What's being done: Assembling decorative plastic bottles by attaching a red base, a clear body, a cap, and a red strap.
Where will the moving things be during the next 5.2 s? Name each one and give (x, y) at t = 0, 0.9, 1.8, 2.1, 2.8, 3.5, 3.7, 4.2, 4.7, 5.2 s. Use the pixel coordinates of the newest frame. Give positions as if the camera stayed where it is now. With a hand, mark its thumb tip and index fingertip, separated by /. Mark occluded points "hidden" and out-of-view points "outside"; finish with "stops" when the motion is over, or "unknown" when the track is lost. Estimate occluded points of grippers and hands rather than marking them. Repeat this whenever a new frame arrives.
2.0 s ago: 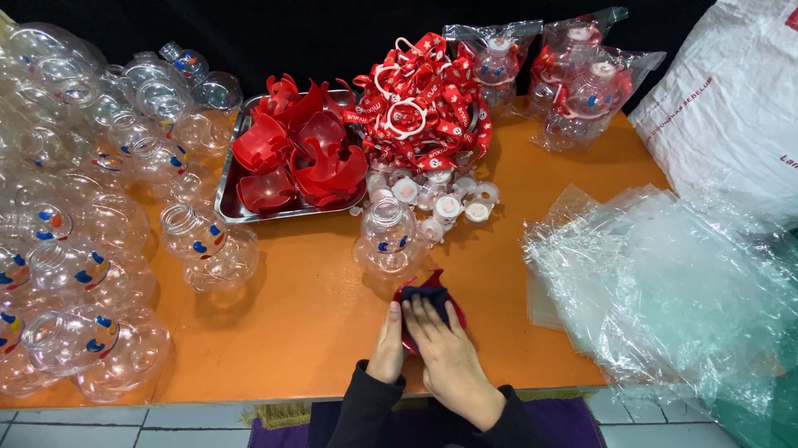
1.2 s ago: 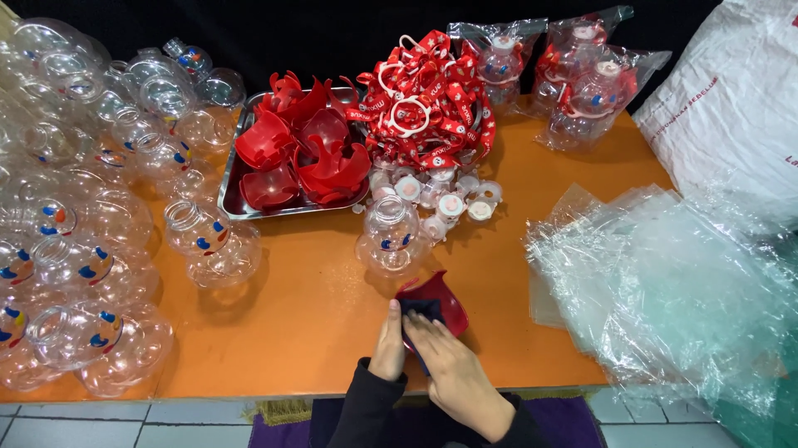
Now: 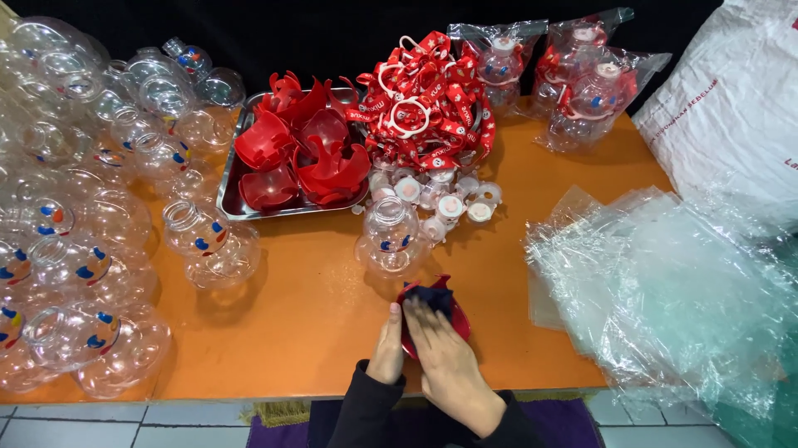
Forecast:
red plastic base: (434, 314) (425, 315) (421, 315) (427, 311) (412, 317) stops
dark blue cloth: (430, 302) (435, 316) (433, 306) (416, 315) (420, 307) (427, 304) (413, 311) (437, 296) (413, 299) (394, 316)
left hand: (393, 303)/(416, 289) (389, 307)/(409, 294) (391, 307)/(415, 292) (385, 305)/(418, 305) (377, 306)/(410, 296) (397, 343)/(414, 289) (377, 318)/(404, 297) (388, 319)/(404, 285) (383, 317)/(411, 293) (381, 321)/(423, 304)
right hand: (434, 363)/(405, 308) (451, 370)/(418, 329) (436, 370)/(416, 315) (423, 375)/(398, 330) (438, 356)/(411, 318) (450, 348)/(421, 311) (443, 356)/(406, 319) (450, 339)/(429, 302) (434, 336)/(402, 308) (440, 360)/(388, 322)

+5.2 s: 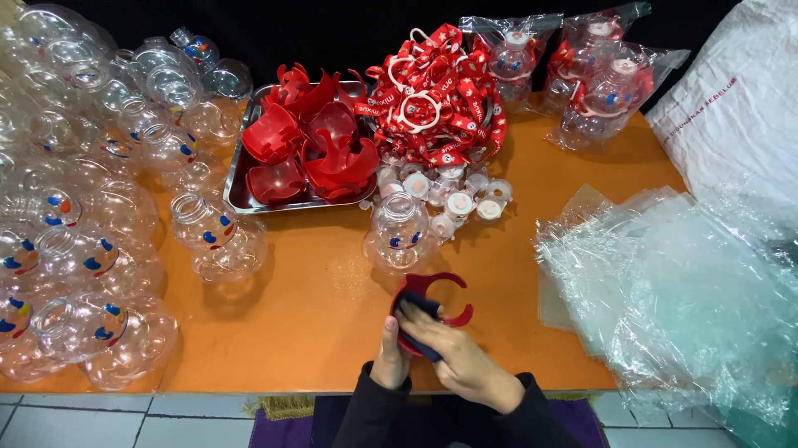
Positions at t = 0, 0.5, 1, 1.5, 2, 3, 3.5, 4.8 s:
red plastic base: (421, 311) (386, 307) (387, 307) (392, 307) (503, 226) (472, 238) (434, 256) (424, 250)
dark blue cloth: (418, 317) (443, 321) (507, 263) (500, 260) stops
clear snowman bottle: (400, 234) (400, 234) (400, 234) (400, 234) (400, 234) (417, 288) (417, 302) (427, 301)
left hand: (389, 318)/(432, 301) (352, 322)/(390, 284) (347, 322)/(377, 287) (354, 334)/(391, 283) (396, 320)/(399, 292) (416, 318)/(408, 257) (432, 339)/(416, 269) (442, 344)/(415, 265)
right hand: (448, 358)/(396, 319) (489, 368)/(427, 331) (484, 290)/(489, 254) (419, 328)/(418, 286) (536, 240)/(529, 226) (506, 252)/(495, 236) (465, 262)/(444, 250) (443, 266)/(435, 269)

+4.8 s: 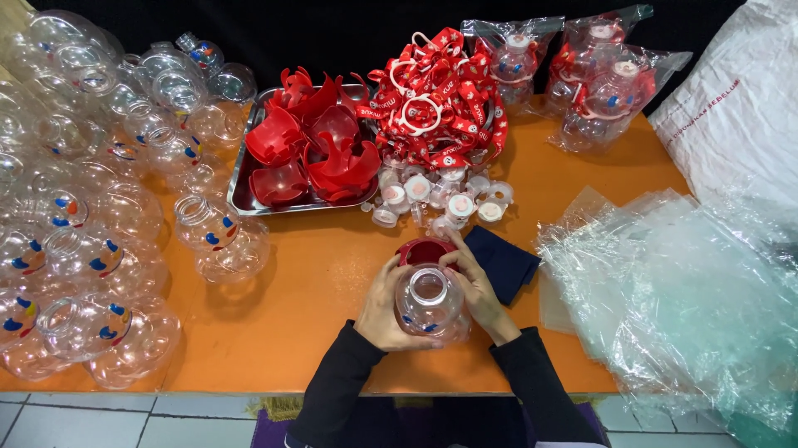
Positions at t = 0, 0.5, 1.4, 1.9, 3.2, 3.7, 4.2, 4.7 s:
clear snowman bottle: (430, 304) (425, 298) (417, 285) (417, 284) (418, 280) (421, 278) (422, 276) (419, 270)
left hand: (445, 347)/(418, 267) (441, 334)/(411, 264) (438, 315)/(398, 272) (438, 316)/(397, 275) (440, 310)/(397, 275) (441, 308)/(398, 271) (442, 306)/(395, 245) (442, 297)/(391, 257)
right hand: (446, 269)/(438, 272) (431, 261)/(431, 230) (435, 262)/(427, 234) (437, 266)/(427, 237) (440, 265)/(428, 230) (442, 263)/(431, 232) (445, 267)/(431, 234) (453, 258)/(439, 239)

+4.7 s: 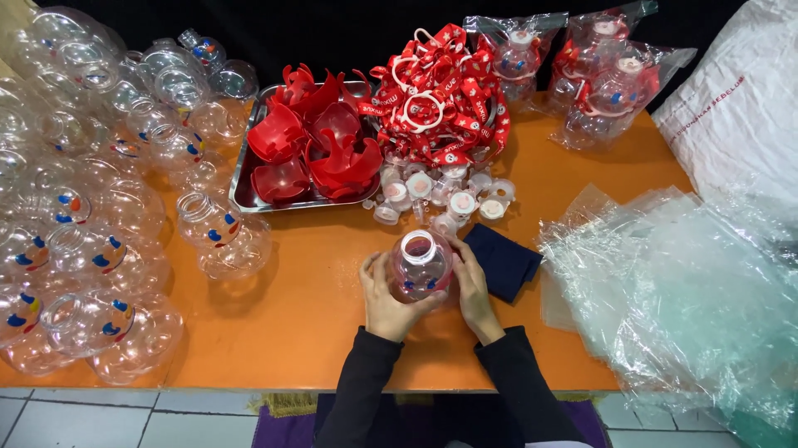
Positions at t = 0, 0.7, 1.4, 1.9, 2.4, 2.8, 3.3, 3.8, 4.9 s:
clear snowman bottle: (421, 266) (420, 260) (419, 260) (418, 259) (422, 250) stops
white cap with pink center: (463, 203) (463, 203) (463, 203) (476, 196) (477, 207) (438, 221) (420, 231) stops
left hand: (445, 294)/(394, 254) (436, 305)/(389, 243) (438, 306)/(388, 240) (430, 299)/(372, 239) (450, 244)/(421, 220) (448, 247)/(421, 222) (443, 250)/(399, 209) (444, 246)/(415, 227) (444, 253)/(410, 230)
right hand: (456, 255)/(441, 236) (462, 256)/(449, 243) (476, 226)/(486, 205) (473, 212)/(479, 197) (478, 219)/(481, 206) (444, 240)/(440, 224) (425, 251)/(421, 237) (422, 247)/(418, 232) (400, 255)/(426, 219)

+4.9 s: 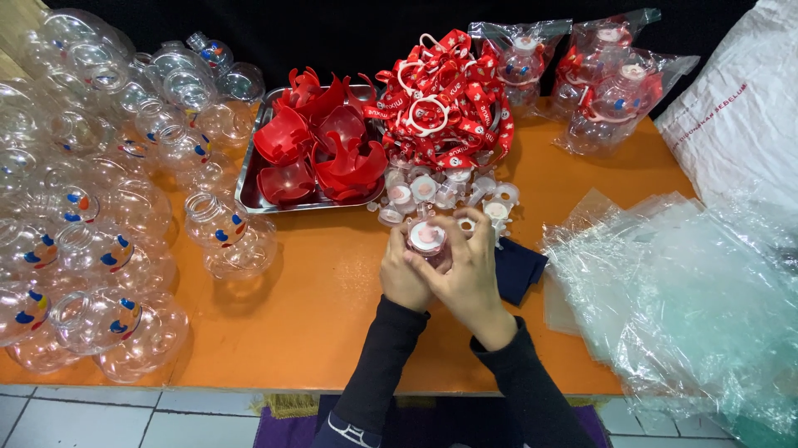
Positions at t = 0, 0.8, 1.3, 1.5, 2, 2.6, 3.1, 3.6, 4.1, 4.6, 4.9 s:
red plastic base: (429, 259) (433, 258) (429, 255) (427, 258) (431, 258) (429, 256) (430, 257) (430, 258) (431, 259) (420, 258) (381, 235)
clear snowman bottle: (428, 253) (430, 253) (428, 252) (427, 253) (428, 253) (426, 251) (422, 250) (423, 251) (431, 257) (420, 256) (381, 235)
white cap with pink center: (428, 236) (428, 236) (426, 236) (426, 237) (427, 239) (429, 237) (431, 238) (431, 239) (429, 238) (418, 239) (372, 214)
red strap with white ring: (428, 116) (428, 116) (428, 116) (428, 116) (428, 116) (428, 116) (428, 116) (428, 116) (428, 116) (434, 121) (447, 112)
left hand: (449, 256)/(415, 233) (450, 254)/(414, 230) (445, 248)/(412, 233) (448, 248)/(413, 232) (452, 250)/(417, 234) (447, 249)/(414, 233) (449, 251)/(410, 232) (448, 254)/(411, 233) (459, 282)/(424, 210) (440, 278)/(419, 219) (404, 249)/(377, 199)
right hand: (405, 257)/(432, 222) (415, 263)/(431, 193) (409, 251)/(440, 221) (400, 264)/(428, 201) (417, 255)/(417, 209) (414, 253)/(422, 208) (417, 253)/(416, 204) (413, 255)/(418, 209) (420, 150)/(427, 112) (429, 144)/(433, 133) (456, 116)/(461, 109)

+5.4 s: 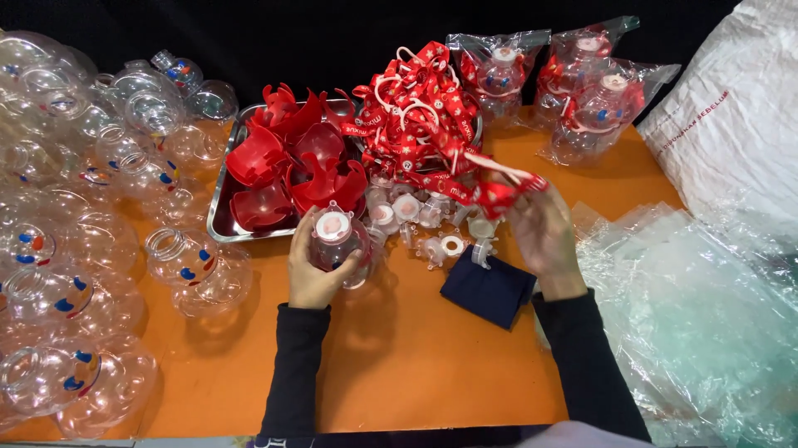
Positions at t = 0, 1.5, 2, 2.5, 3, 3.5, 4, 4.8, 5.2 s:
red strap with white ring: (486, 184) (470, 291) (466, 306) (445, 285) (426, 290) (436, 289) (429, 300) stops
left hand: (360, 253)/(324, 212) (430, 313)/(439, 297) (396, 308)/(388, 290) (357, 299)/(359, 312) (325, 307)/(308, 300) (365, 330)/(359, 306) (457, 326)/(436, 272) (415, 283)/(405, 276) (424, 286)/(404, 269)
right hand: (533, 186)/(523, 177) (561, 257)/(549, 261) (582, 237)/(562, 258) (531, 252)/(537, 229) (528, 240)/(518, 230) (520, 244)/(517, 231) (493, 270)/(479, 263) (494, 252)/(484, 240) (505, 246)/(497, 233)

